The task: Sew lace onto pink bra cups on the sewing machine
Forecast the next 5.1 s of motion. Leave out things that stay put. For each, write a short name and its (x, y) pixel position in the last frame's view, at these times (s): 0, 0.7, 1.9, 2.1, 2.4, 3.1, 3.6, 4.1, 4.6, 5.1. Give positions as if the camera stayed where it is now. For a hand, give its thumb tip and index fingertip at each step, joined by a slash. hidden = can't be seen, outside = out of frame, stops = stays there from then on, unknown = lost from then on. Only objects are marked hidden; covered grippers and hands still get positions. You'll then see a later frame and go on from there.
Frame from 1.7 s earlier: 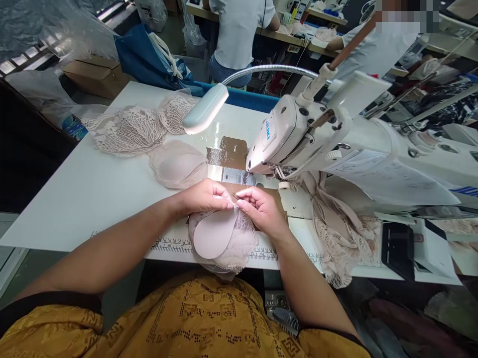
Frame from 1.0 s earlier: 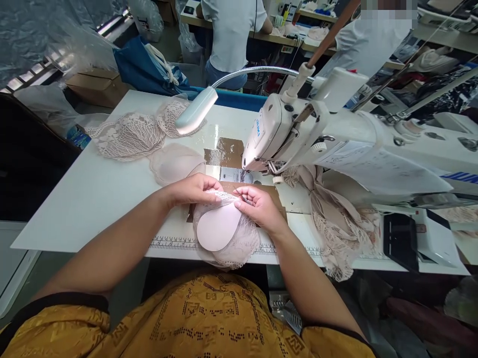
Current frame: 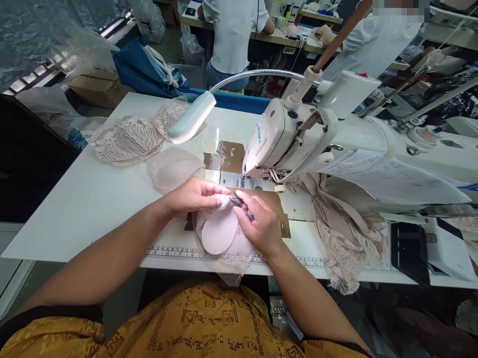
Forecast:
left hand: (226, 203)/(232, 195) (225, 205)/(231, 184) (229, 203)/(230, 189) (228, 202)/(230, 189) (229, 202)/(230, 190) (231, 207)/(228, 204) (230, 199)/(228, 204) (231, 198)/(228, 207) (230, 199)/(224, 208) (232, 200)/(221, 208)

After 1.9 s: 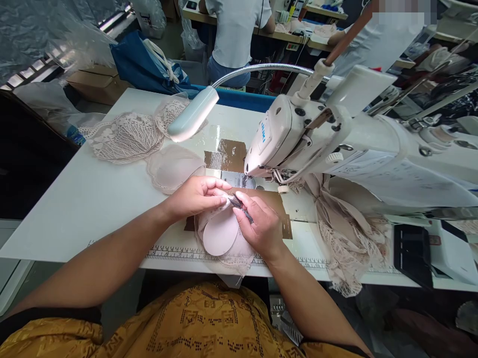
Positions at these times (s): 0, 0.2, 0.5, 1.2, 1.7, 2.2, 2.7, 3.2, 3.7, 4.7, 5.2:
small black thread snips: (241, 207) (241, 207) (239, 206) (245, 208) (241, 207) (242, 205) (242, 206) (247, 210) (246, 209) (226, 231) (243, 204)
left hand: (230, 203)/(232, 189) (230, 203)/(231, 189) (231, 203)/(232, 190) (233, 207)/(229, 204) (232, 199)/(229, 205) (233, 198)/(229, 207) (232, 199)/(225, 208) (233, 200)/(222, 209) (235, 207)/(229, 212) (222, 193)/(206, 188) (223, 191)/(212, 188)
right hand: (238, 209)/(235, 192) (238, 208)/(236, 193) (236, 208)/(234, 193) (237, 208)/(237, 187) (238, 207)/(235, 192) (240, 207)/(237, 191) (240, 207)/(238, 190) (240, 209)/(233, 196) (234, 205)/(235, 208) (218, 232)/(226, 233) (234, 206)/(229, 193)

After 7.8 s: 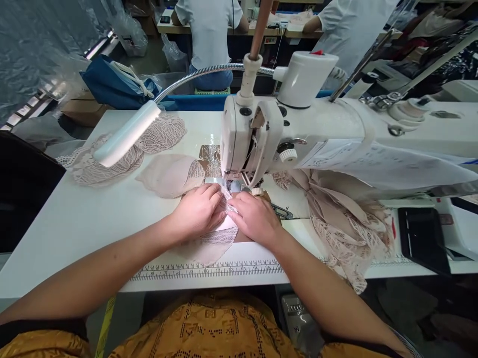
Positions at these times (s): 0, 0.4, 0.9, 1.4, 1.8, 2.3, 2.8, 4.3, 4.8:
pink lace bra with padded cups: (209, 221) (201, 213) (194, 200) (192, 196) (192, 196) (193, 195) (194, 194) (184, 238) (188, 241)
small black thread snips: (282, 212) (282, 212) (282, 212) (282, 212) (282, 212) (282, 212) (282, 212) (259, 215) (220, 210)
left hand: (225, 212)/(224, 200) (219, 208)/(226, 188) (215, 202)/(226, 197) (222, 209)/(228, 195) (222, 210)/(229, 200) (222, 204)/(230, 195) (223, 204)/(230, 197) (178, 225)/(188, 209) (207, 221)/(201, 226)
right hand: (230, 211)/(229, 207) (229, 209)/(229, 198) (241, 204)/(229, 199) (241, 203)/(229, 195) (241, 201)/(230, 193) (241, 201)/(229, 194) (241, 204)/(228, 198) (254, 216)/(247, 205) (208, 219)/(213, 220)

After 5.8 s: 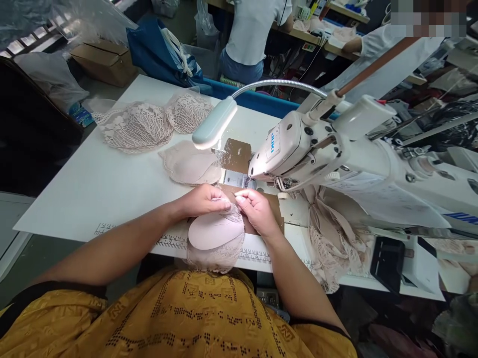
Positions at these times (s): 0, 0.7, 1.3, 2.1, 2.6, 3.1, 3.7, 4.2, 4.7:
pink lace bra with padded cups: (211, 221) (217, 218) (213, 230) (216, 230) stops
small black thread snips: (245, 212) (248, 226) (228, 195) (231, 199) (231, 202) (234, 189) (235, 188) (231, 194) (236, 192)
left hand: (232, 208)/(227, 213) (207, 182)/(206, 182) (218, 201)/(222, 193) (223, 203)/(217, 207) (214, 209)/(215, 208) (211, 197)/(211, 197) (221, 197)/(222, 199) (223, 196)/(225, 197) (226, 198)/(224, 201)
right hand: (237, 197)/(234, 198) (257, 229)/(251, 234) (220, 198)/(218, 201) (223, 201)/(222, 196) (221, 200)/(223, 197) (224, 192)/(224, 196) (231, 191)/(226, 184) (226, 198)/(224, 193) (226, 193)/(225, 191)

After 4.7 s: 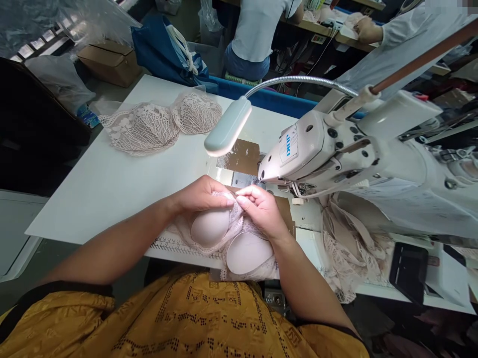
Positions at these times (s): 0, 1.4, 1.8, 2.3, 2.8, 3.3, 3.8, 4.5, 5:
pink lace bra with padded cups: (228, 237) (231, 226) (222, 232) (225, 231) (225, 231) (221, 235) (221, 236) (236, 237) (185, 213)
small black thread snips: (246, 197) (293, 239) (251, 207) (255, 209) (256, 210) (231, 208) (233, 208) (277, 215) (224, 191)
left hand: (235, 203)/(233, 205) (210, 210)/(217, 204) (214, 219)/(217, 209) (216, 203)/(214, 203) (220, 201)/(221, 206) (221, 208)/(219, 212) (221, 209)/(209, 215) (224, 229)/(226, 222) (149, 190)/(149, 193)
right hand: (236, 198)/(235, 195) (279, 233)/(277, 225) (235, 206)/(239, 211) (243, 209)/(245, 214) (248, 210)/(243, 197) (225, 211)/(220, 200) (226, 208)/(218, 202) (263, 219)/(266, 207) (220, 193)/(218, 199)

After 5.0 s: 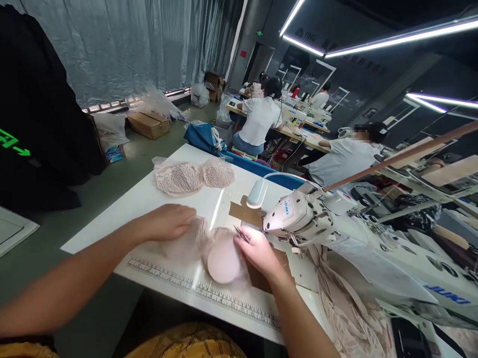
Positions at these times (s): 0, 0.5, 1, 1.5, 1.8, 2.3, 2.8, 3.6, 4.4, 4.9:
pink lace bra with padded cups: (208, 249) (198, 176) stops
small black thread snips: (242, 235) (252, 250) (261, 264) (318, 305) (361, 336) (366, 342) (313, 311) hidden (245, 255) (237, 260)
pink lace bra piece: hidden hidden hidden (340, 307) (356, 306) (311, 319) (248, 320) hidden (202, 274) (204, 282)
bundle of pink lace bra pieces: (350, 308) (350, 308) (350, 308) (350, 308) (350, 308) outside outside (324, 280) (345, 326) (345, 326)
left hand: (187, 224)/(185, 226) (190, 185)/(192, 173) (227, 202)/(226, 193) (254, 336)/(272, 324) (323, 307)/(314, 300) (334, 305)/(320, 292) (230, 348)/(221, 341) unknown
right hand: (238, 235)/(236, 241) (226, 193)/(220, 184) (264, 268)/(250, 255) (362, 307)/(361, 299) (357, 331)/(351, 320) (353, 332)/(344, 319) (312, 312)/(306, 301) (313, 258)/(309, 259) (245, 260)/(241, 255) (236, 268)/(225, 261)

